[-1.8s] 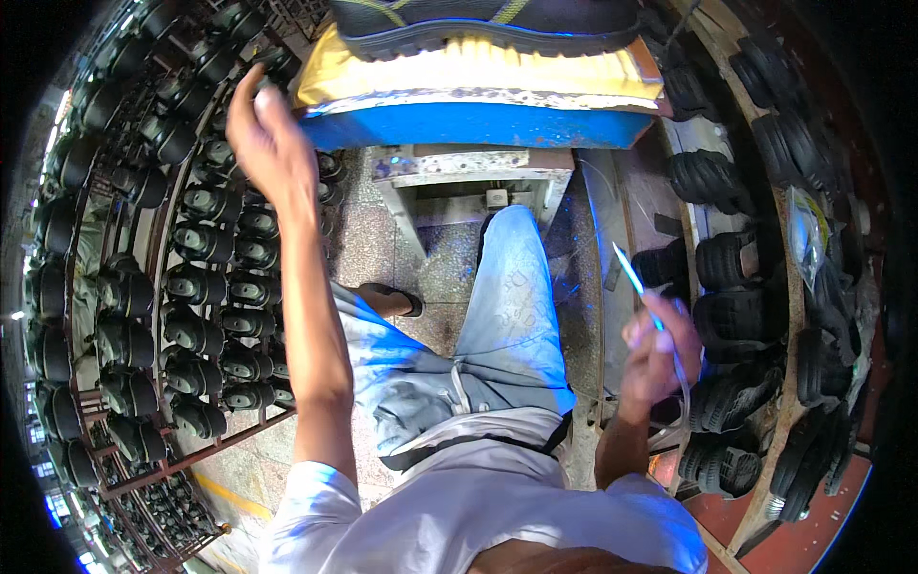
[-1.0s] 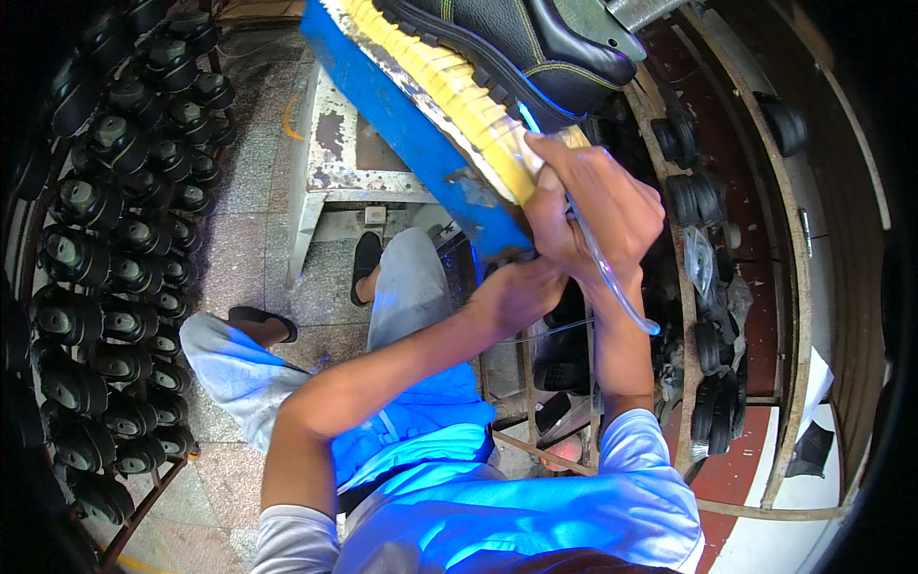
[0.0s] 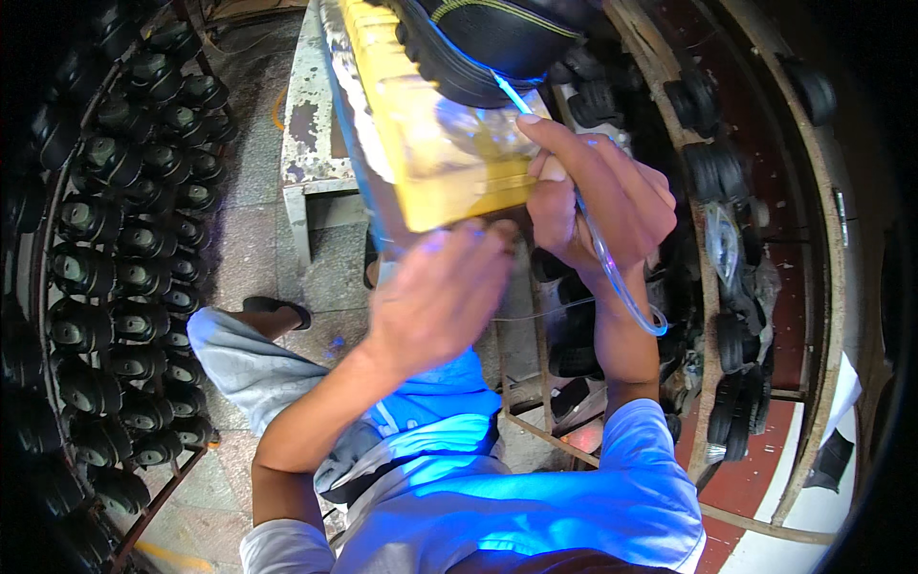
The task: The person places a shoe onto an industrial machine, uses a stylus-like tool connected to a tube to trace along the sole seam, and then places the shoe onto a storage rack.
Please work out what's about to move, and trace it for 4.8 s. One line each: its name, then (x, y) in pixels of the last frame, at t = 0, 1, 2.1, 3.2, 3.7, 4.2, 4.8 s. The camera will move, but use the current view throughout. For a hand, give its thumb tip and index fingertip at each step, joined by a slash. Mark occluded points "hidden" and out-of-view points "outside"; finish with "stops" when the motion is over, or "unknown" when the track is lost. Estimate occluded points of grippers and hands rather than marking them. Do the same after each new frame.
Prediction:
blue marking stylus with clear tube: (538, 126) (500, 88) (649, 178) (579, 88) (290, 11) (85, 72) (136, 78)
blue turntable with yellow padding: (423, 122) (400, 99) (350, 117) (409, 102) (435, 92) (396, 93) (396, 93)
black rubber sole: (445, 69) (363, 26) (361, 84) (443, 42) (426, 22) outside outside
black shoe upper on green last: (495, 26) (364, 2) (397, 24) outside outside (22, 244) hidden
left hand: (486, 281)/(494, 257) (192, 70)/(211, 51) outside (453, 8)/outside unknown
right hand: (556, 162)/(540, 122) (502, 84)/(507, 50) (657, 182)/(651, 162) (472, 77)/(526, 47) (544, 56)/(559, 30) unknown

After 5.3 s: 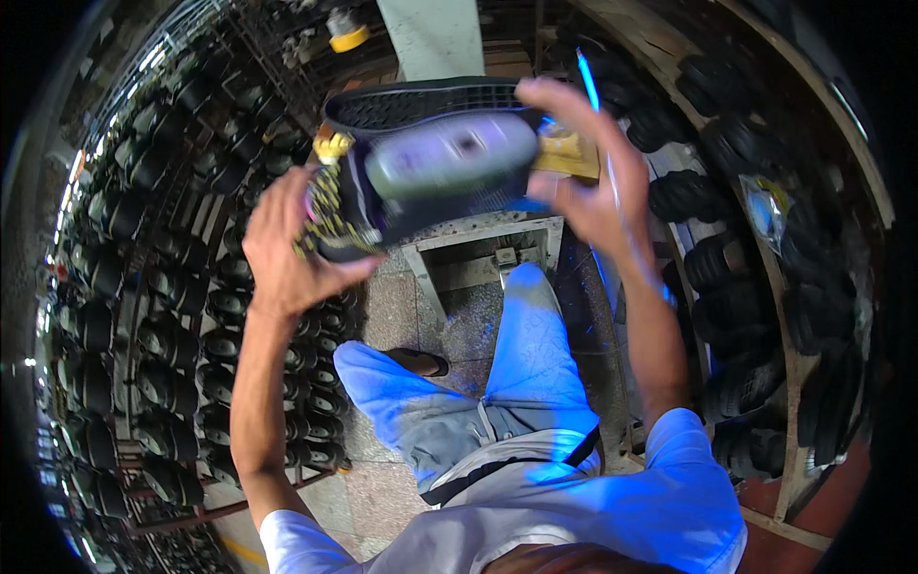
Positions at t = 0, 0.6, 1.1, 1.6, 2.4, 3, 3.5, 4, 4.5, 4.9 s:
blue marking stylus with clear tube: (594, 98) (594, 128) (595, 113) (601, 113) (601, 114) (600, 112) (603, 119) (596, 108) (588, 104) (585, 110)
black rubber sole: (430, 103) (460, 128) (447, 131) (443, 136) (441, 136) (454, 132) (455, 128) (461, 132) (458, 134) (448, 137)
black shoe upper on green last: (430, 175) (458, 81) (447, 84) (432, 87) (433, 94) (454, 87) (453, 84) (453, 89) (454, 93) (444, 98)
left hand: (376, 249)/(316, 168) (397, 140)/(366, 67) (388, 142)/(362, 67) (350, 138)/(355, 83) (345, 153)/(337, 84) (410, 139)/(377, 80) (405, 136)/(369, 78) (396, 142)/(357, 83) (398, 147)/(350, 103) (393, 139)/(351, 107)
right hand: (516, 189)/(531, 100) (521, 131)/(518, 85) (524, 125)/(525, 82) (528, 122)/(529, 85) (529, 124)/(532, 82) (533, 123)/(538, 77) (529, 125)/(531, 82) (534, 122)/(532, 82) (531, 124)/(532, 88) (527, 129)/(528, 92)

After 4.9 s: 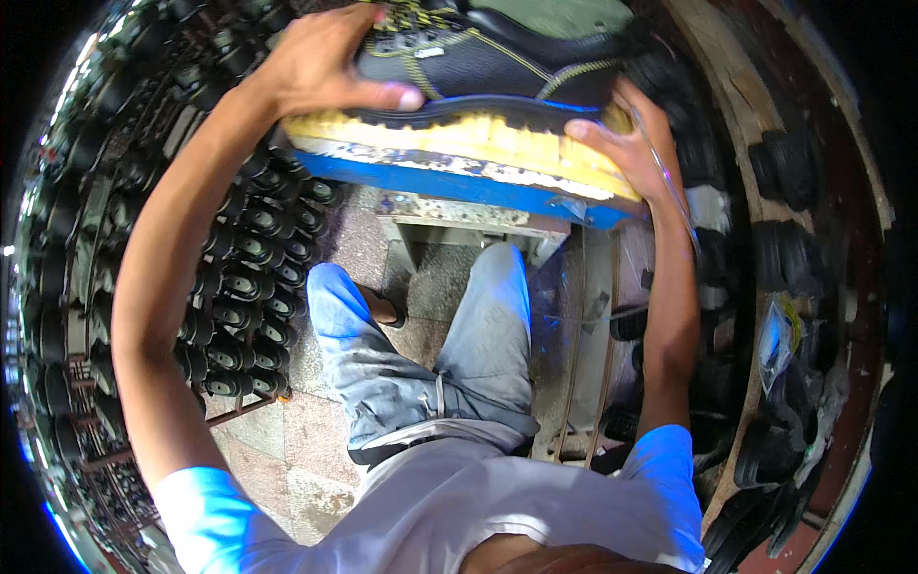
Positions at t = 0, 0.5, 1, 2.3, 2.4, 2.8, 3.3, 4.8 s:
blue marking stylus with clear tube: (644, 135) (661, 159) (652, 147) (650, 231) (635, 277) (590, 269) (501, 247) (487, 143)
blue turntable with yellow padding: (462, 165) (462, 165) (462, 165) (471, 193) (507, 192) (513, 180) (445, 186) (487, 150)
black rubber sole: (470, 109) (471, 99) (475, 101) (468, 190) (497, 188) (509, 175) (439, 190) (506, 101)
black shoe upper on green last: (480, 60) (475, 45) (482, 48) (478, 138) (512, 140) (532, 130) (447, 136) (519, 90)
left hand: (400, 96)/(362, 41) (353, 70)/(358, 13) (357, 66)/(363, 9) (526, 317)/(548, 296) (566, 326)/(584, 299) (579, 322)/(596, 294) (479, 302)/(471, 298) (300, 150)/(326, 112)
right hand: (569, 130)/(586, 84) (579, 120)/(596, 73) (596, 98)/(588, 86) (679, 273)/(646, 225) (676, 323)/(636, 261) (624, 308)/(596, 270) (536, 275)/(497, 233) (497, 155)/(470, 132)

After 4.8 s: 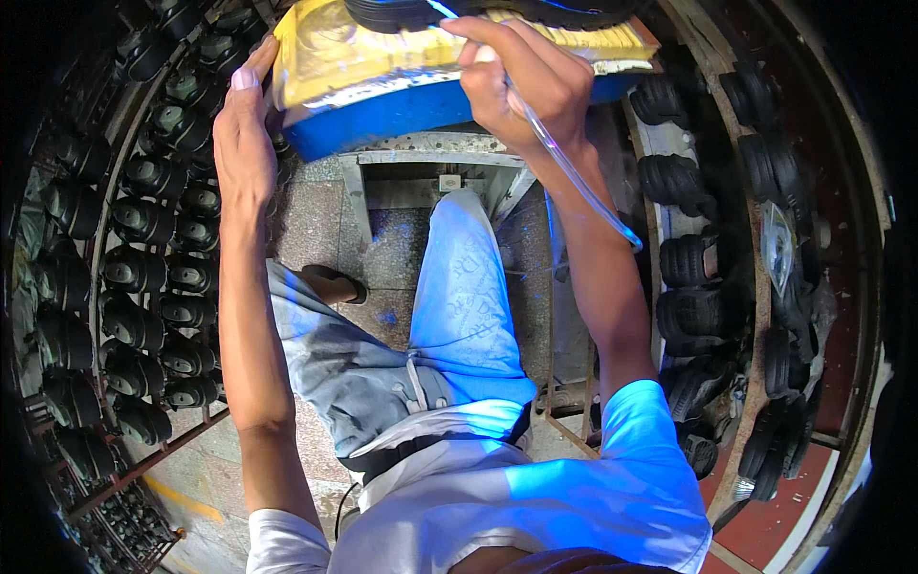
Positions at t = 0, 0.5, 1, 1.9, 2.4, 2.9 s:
blue marking stylus with clear tube: (473, 37) (575, 63) (681, 123) (656, 161) (629, 94) hidden
blue turntable with yellow padding: (452, 79) (460, 81) (432, 102) (450, 73) (456, 72) (469, 94)
black rubber sole: (480, 14) (480, 17) (463, 59) (483, 26) (486, 13) hidden
black shoe upper on green last: (495, 3) outside (478, 4) outside outside outside
left hand: (245, 75)/(273, 43) (249, 45)/(270, 29) outside (254, 58)/(264, 43) outside unknown
right hand: (484, 52)/(455, 24) (581, 80)/(564, 44) (696, 140)/(676, 113) (644, 129)/(610, 76) (531, 60)/(572, 31) (603, 23)/(605, 1)

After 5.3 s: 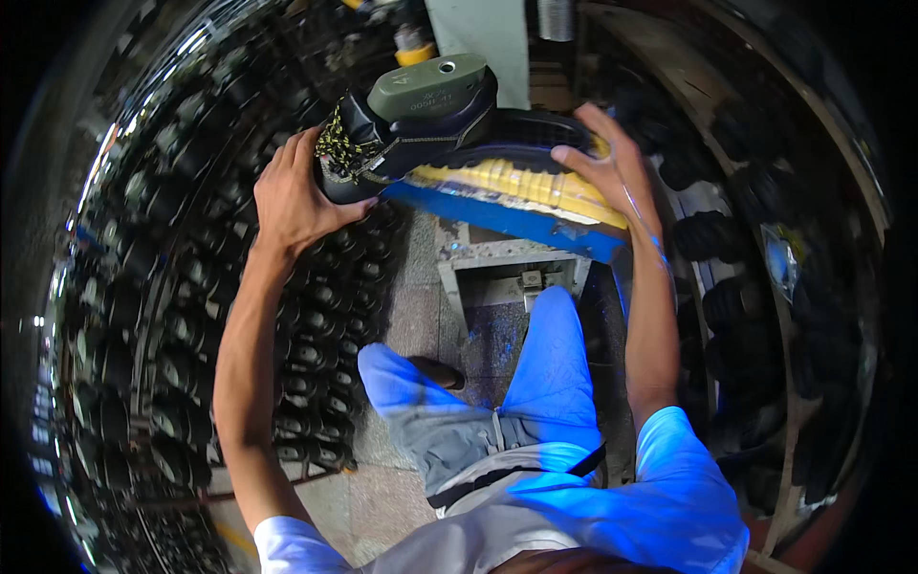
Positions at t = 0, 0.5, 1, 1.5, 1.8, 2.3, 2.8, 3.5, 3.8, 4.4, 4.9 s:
blue marking stylus with clear tube: (617, 165) (628, 163) (624, 158) (626, 151) (627, 149) (629, 159) (629, 166) (616, 164) (618, 163) (609, 264) (565, 254)
blue turntable with yellow padding: (502, 201) (502, 201) (502, 201) (502, 201) (502, 201) (502, 201) (502, 201) (502, 201) (502, 201) (489, 211) (507, 231)
black rubber sole: (502, 143) (497, 161) (494, 164) (479, 169) (479, 170) (495, 160) (483, 160) (482, 162) (480, 161) (483, 205) (509, 227)
black shoe upper on green last: (409, 129) (493, 116) (488, 122) (475, 125) (472, 126) (492, 118) (481, 121) (479, 124) (478, 122) (468, 168) (517, 184)
left hand: (361, 197)/(320, 126) (433, 166)/(409, 98) (428, 169)/(406, 97) (384, 162)/(395, 110) (385, 161)/(398, 108) (439, 114)/(414, 101) (392, 144)/(383, 105) (390, 147)/(384, 104) (390, 142)/(385, 101) (456, 259)/(430, 220) (586, 312)/(596, 288)
right hand: (557, 153)/(583, 107) (560, 165)/(561, 120) (556, 163)/(558, 123) (560, 160)/(562, 122) (561, 159)/(562, 121) (559, 163)/(562, 124) (563, 143)/(563, 114) (562, 142)/(562, 122) (564, 140)/(564, 121) (624, 261)/(607, 252) (594, 274)/(568, 248)

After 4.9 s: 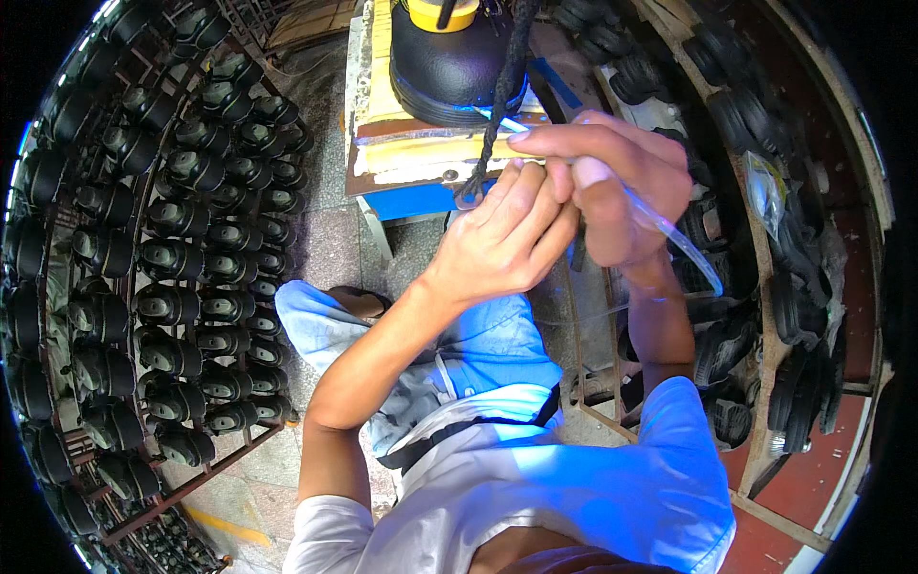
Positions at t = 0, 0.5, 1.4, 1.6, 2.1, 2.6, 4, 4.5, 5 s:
blue marking stylus with clear tube: (538, 138) (426, 100) (535, 80) (482, 78) (463, 56) (600, 76) (537, 47) (544, 58) (568, 0)
blue turntable with yellow padding: (438, 129) (401, 120) (461, 109) (416, 116) (439, 84) (440, 93) (424, 132) (418, 101) (416, 88)
black rubber sole: (445, 115) (366, 96) (454, 61) (419, 64) (432, 33) (456, 37) (462, 72) (440, 27) (401, 11)
black shoe upper on green last: (456, 60) (368, 58) (467, 32) (422, 45) (533, 17) (452, 14) outside outside (220, 214)
left hand: (550, 223)/(565, 193) (395, 186)/(360, 170) (415, 129)/(420, 108) (322, 153)/(339, 130) (263, 93)/(268, 77) (256, 75)/(272, 66) (410, 33)/outside outside (190, 276)/(201, 208)
right hand: (587, 166)/(538, 132) (461, 106)/(420, 95) (557, 94)/(525, 75) (505, 96)/(473, 78) (469, 61)/(451, 33) (608, 84)/(587, 63) (447, 79)/(510, 29) (467, 57)/outside (514, 10)/outside

